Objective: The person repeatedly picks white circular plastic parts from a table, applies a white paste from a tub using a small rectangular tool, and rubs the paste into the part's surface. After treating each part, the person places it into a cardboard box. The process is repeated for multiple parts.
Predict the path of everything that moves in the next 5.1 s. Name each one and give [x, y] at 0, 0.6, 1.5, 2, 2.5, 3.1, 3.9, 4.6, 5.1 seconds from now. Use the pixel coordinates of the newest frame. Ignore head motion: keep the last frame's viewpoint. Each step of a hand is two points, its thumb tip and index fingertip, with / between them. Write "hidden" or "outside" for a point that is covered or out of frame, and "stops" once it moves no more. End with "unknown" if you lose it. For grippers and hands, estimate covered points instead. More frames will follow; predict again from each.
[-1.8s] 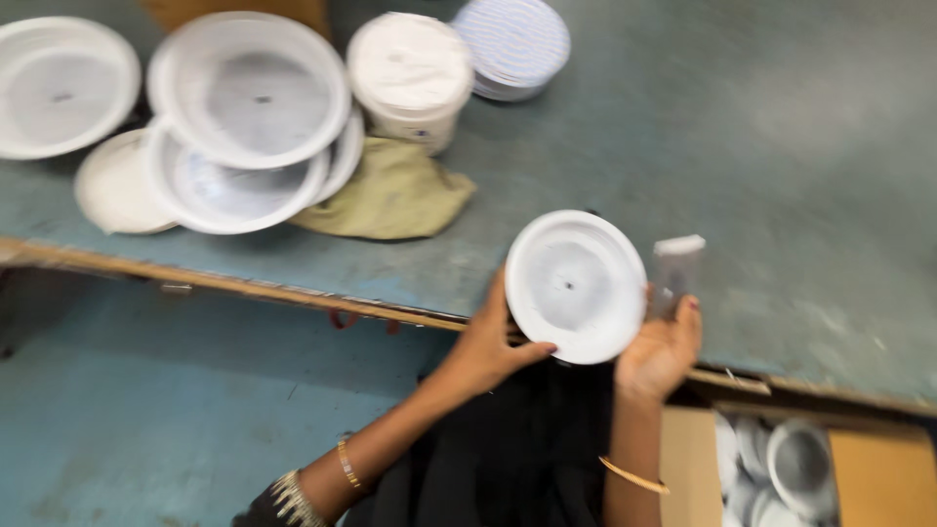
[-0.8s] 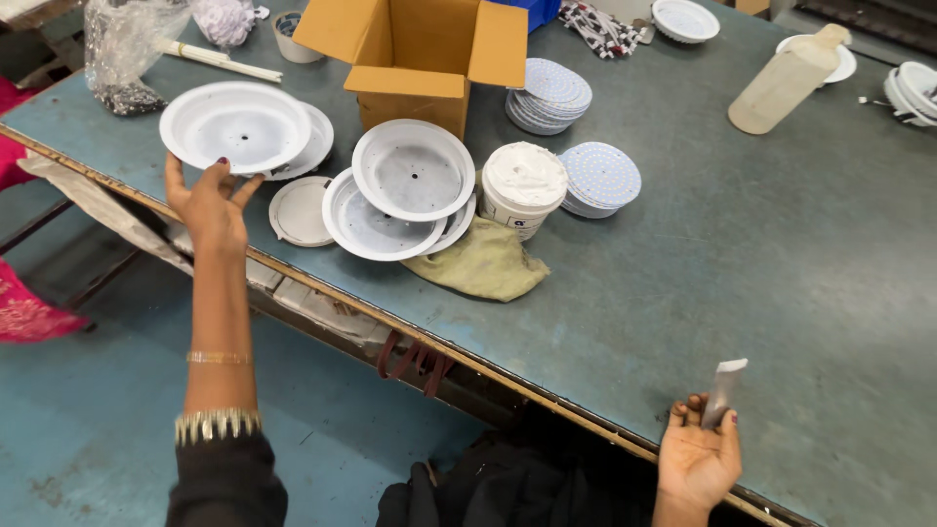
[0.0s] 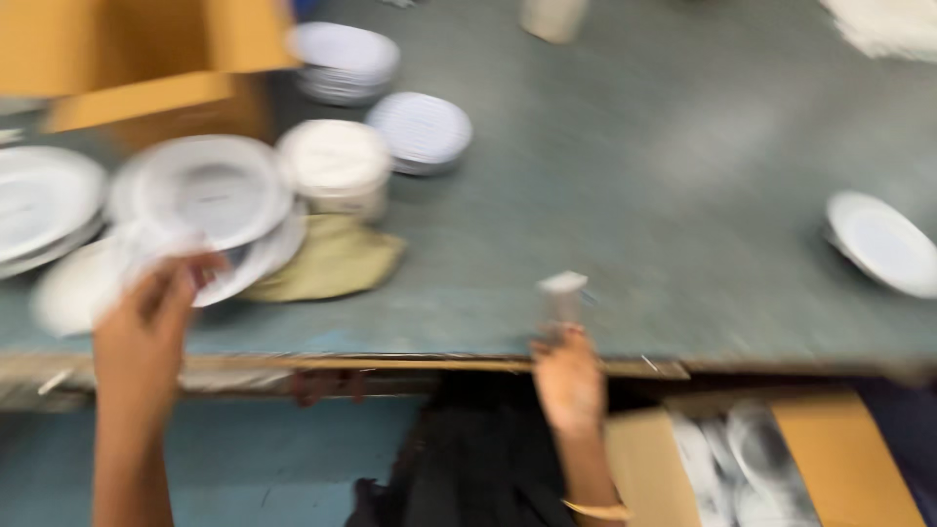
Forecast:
small rectangular metal scraper: [561, 305] [448, 314] [512, 273] [524, 273] [487, 274] [558, 289] [616, 313] stops
white round lamp housing: hidden hidden hidden hidden [637, 290] [549, 298] [532, 303] [529, 305] [523, 301]
left hand: [189, 288]/[208, 278] [456, 342]/[455, 350] [508, 298]/[507, 302] [518, 299]/[520, 308] [489, 294]/[497, 293] [542, 317]/[541, 313] [469, 245]/[510, 251] [474, 257]/[506, 251] [468, 291]/[498, 249]
right hand: [585, 339]/[575, 332] [667, 436]/[653, 426] [650, 305]/[663, 298] unknown

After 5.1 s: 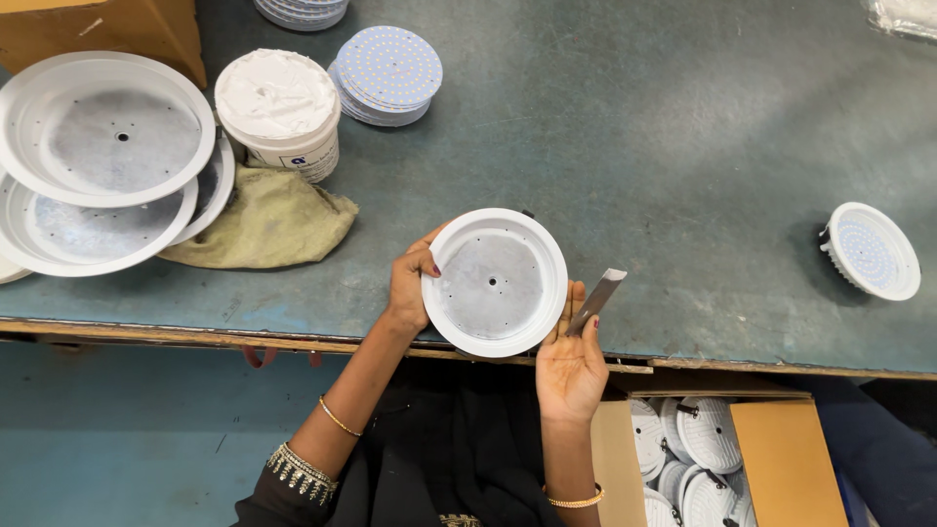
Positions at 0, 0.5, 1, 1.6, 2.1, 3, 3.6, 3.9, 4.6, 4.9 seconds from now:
small rectangular metal scraper: [596, 302] [598, 300] [600, 298] [598, 297] [599, 297] [588, 277] [527, 143] [320, 84] [319, 92] [304, 93]
left hand: [435, 265]/[472, 221] [430, 232]/[466, 223] [431, 233]/[466, 221] [433, 228]/[469, 222] [436, 228]/[471, 219] [434, 225]/[467, 216] [458, 229]/[463, 219] [458, 240]/[464, 216] stops
right hand: [596, 320]/[589, 290] [595, 318]/[588, 289] [598, 317]/[590, 289] [596, 316]/[588, 288] [595, 316]/[589, 289] [590, 297]/[582, 271] [541, 156]/[556, 151] [332, 86]/[303, 72] [323, 93]/[297, 74] [301, 98]/[283, 60]

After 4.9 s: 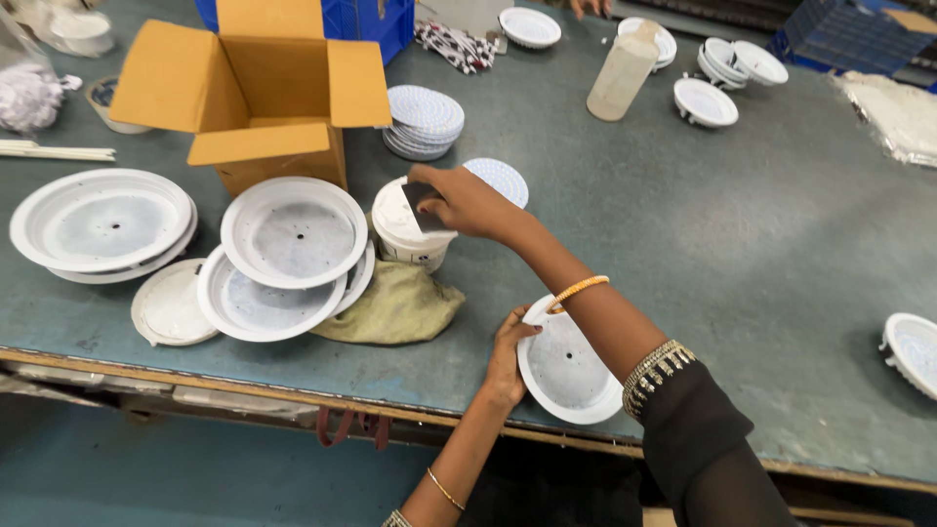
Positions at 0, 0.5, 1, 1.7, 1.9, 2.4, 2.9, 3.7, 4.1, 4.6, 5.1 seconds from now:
small rectangular metal scraper: [425, 206] [426, 191] [408, 199] [441, 192] [482, 211] [583, 341] [578, 373] [608, 351] [580, 398] [601, 378] [592, 428]
white round lamp housing: [571, 359] [569, 360] [571, 359] [569, 360] [570, 358] [564, 358] [563, 367] [593, 374] [588, 371] [589, 370] [599, 379]
left hand: [536, 330]/[538, 307] [533, 331]/[536, 308] [526, 330]/[535, 306] [533, 331]/[537, 308] [532, 330]/[536, 308] [521, 319]/[536, 307] [524, 325]/[539, 313] [580, 345]/[587, 319] [576, 331]/[584, 310] [581, 329]/[587, 309] [585, 359]/[590, 325]
right hand: [422, 210]/[413, 183] [420, 190]/[418, 160] [401, 196]/[405, 173] [439, 185]/[461, 172] [487, 203]/[494, 189] [592, 354]/[587, 324] [589, 408]/[577, 374] [605, 355]/[606, 330] [583, 413]/[568, 378] [621, 395]/[611, 369] [587, 431]/[584, 409]

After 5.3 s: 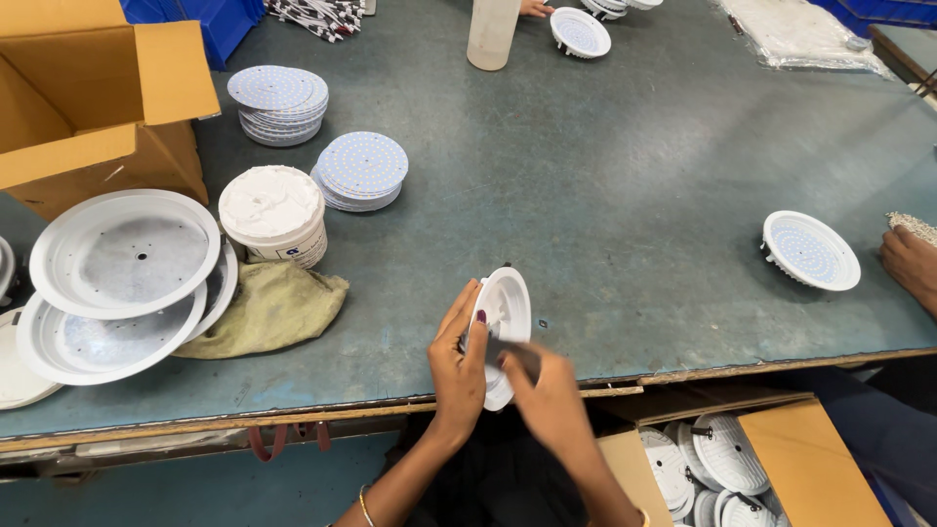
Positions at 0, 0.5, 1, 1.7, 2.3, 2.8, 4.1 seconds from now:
small rectangular metal scraper: [509, 354] [509, 371] [496, 357] [473, 335] [467, 339] [511, 351] [511, 361]
left hand: [481, 321]/[480, 288] [461, 317]/[462, 290] [462, 325]/[464, 296] [449, 325]/[453, 299] [457, 297]/[467, 278] [459, 294]/[470, 277] [464, 318]/[469, 294]
right hand: [507, 361]/[501, 345] [516, 374]/[501, 358] [503, 365]/[504, 345] [473, 341]/[469, 322] [472, 352]/[461, 324] [522, 368]/[511, 344] [514, 369]/[503, 341]

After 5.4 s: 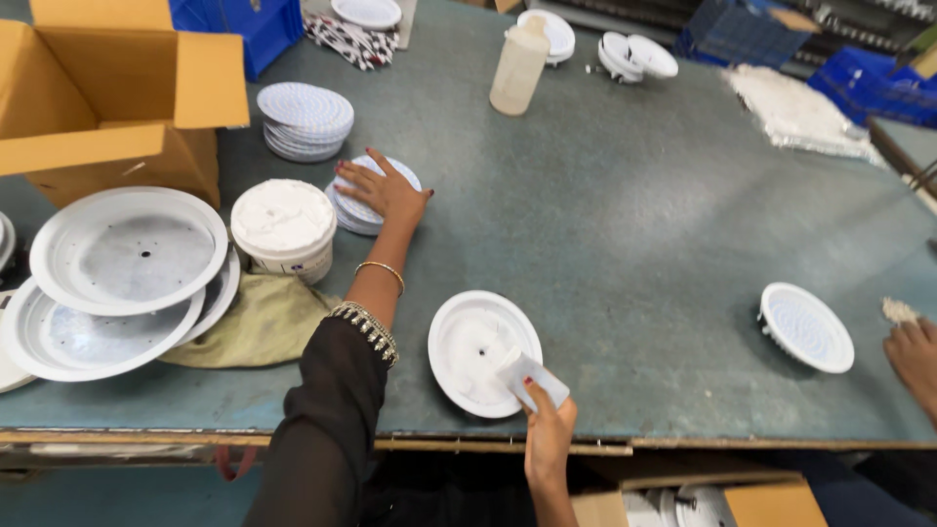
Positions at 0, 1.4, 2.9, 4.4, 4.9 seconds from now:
small rectangular metal scraper: [533, 381] [329, 215] [416, 365] [482, 377] [475, 404]
round LED board disc: [378, 187] [351, 356] [376, 367] [444, 383] [455, 385]
left hand: [431, 189]/[363, 142] [322, 334]/[388, 306] [342, 373]/[407, 311] [390, 339]/[449, 336] [434, 369]/[447, 314]
right hand: [532, 381]/[527, 369] [338, 221]/[322, 213] [425, 396]/[417, 356] [489, 382]/[475, 362] [465, 402]/[462, 378]

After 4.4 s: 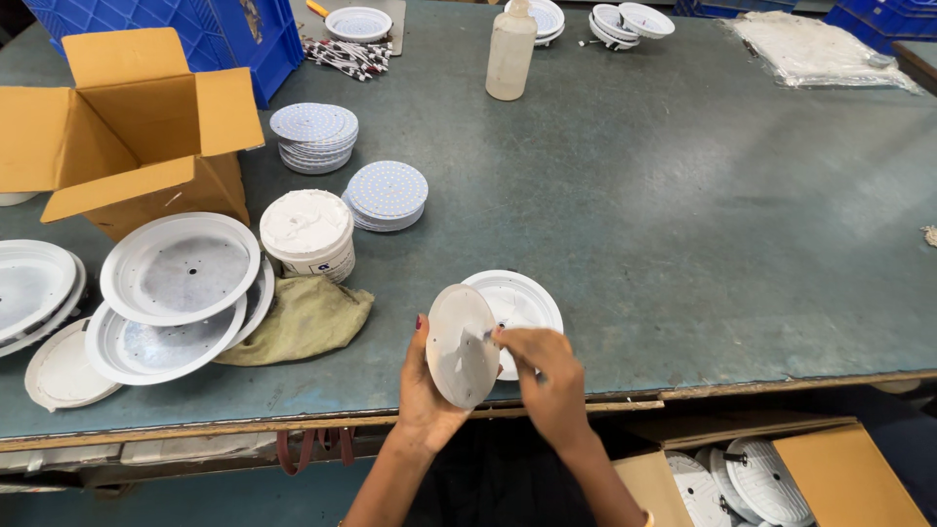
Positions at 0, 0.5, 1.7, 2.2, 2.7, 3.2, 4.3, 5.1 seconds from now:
small rectangular metal scraper: [505, 347] [503, 374] [501, 379] [474, 406] [507, 346] [497, 368] [478, 402] [515, 336]
round LED board disc: [463, 346] [470, 344] [469, 345] [468, 351] [467, 352] [457, 341] [474, 353] [484, 364]
left hand: [415, 322]/[471, 314] [457, 342]/[466, 294] [454, 364]/[463, 302] [414, 336]/[485, 324] [414, 331]/[471, 317] [401, 323]/[467, 304] [421, 323]/[485, 315] [436, 333]/[489, 327]
right hand: [513, 351]/[496, 334] [493, 374]/[487, 352] [490, 376]/[484, 359] [475, 407]/[457, 380] [513, 357]/[495, 324] [499, 379]/[479, 349] [496, 416]/[476, 378] [526, 352]/[508, 322]

